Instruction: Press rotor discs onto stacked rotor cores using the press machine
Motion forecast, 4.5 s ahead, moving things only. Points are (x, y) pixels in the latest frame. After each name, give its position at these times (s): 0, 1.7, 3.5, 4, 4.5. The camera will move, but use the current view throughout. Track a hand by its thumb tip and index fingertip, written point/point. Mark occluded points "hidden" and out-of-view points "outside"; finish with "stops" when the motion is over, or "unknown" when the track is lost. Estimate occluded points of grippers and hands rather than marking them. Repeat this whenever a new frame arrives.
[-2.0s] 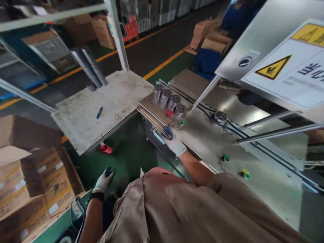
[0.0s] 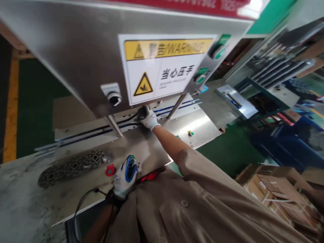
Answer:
stacked metal rotor core: (143, 113) (179, 145) hidden (143, 162) (81, 171)
left hand: (134, 165)/(132, 156) (139, 170)/(138, 164) unknown
right hand: (138, 120)/(143, 106) (178, 145)/(179, 140) unknown

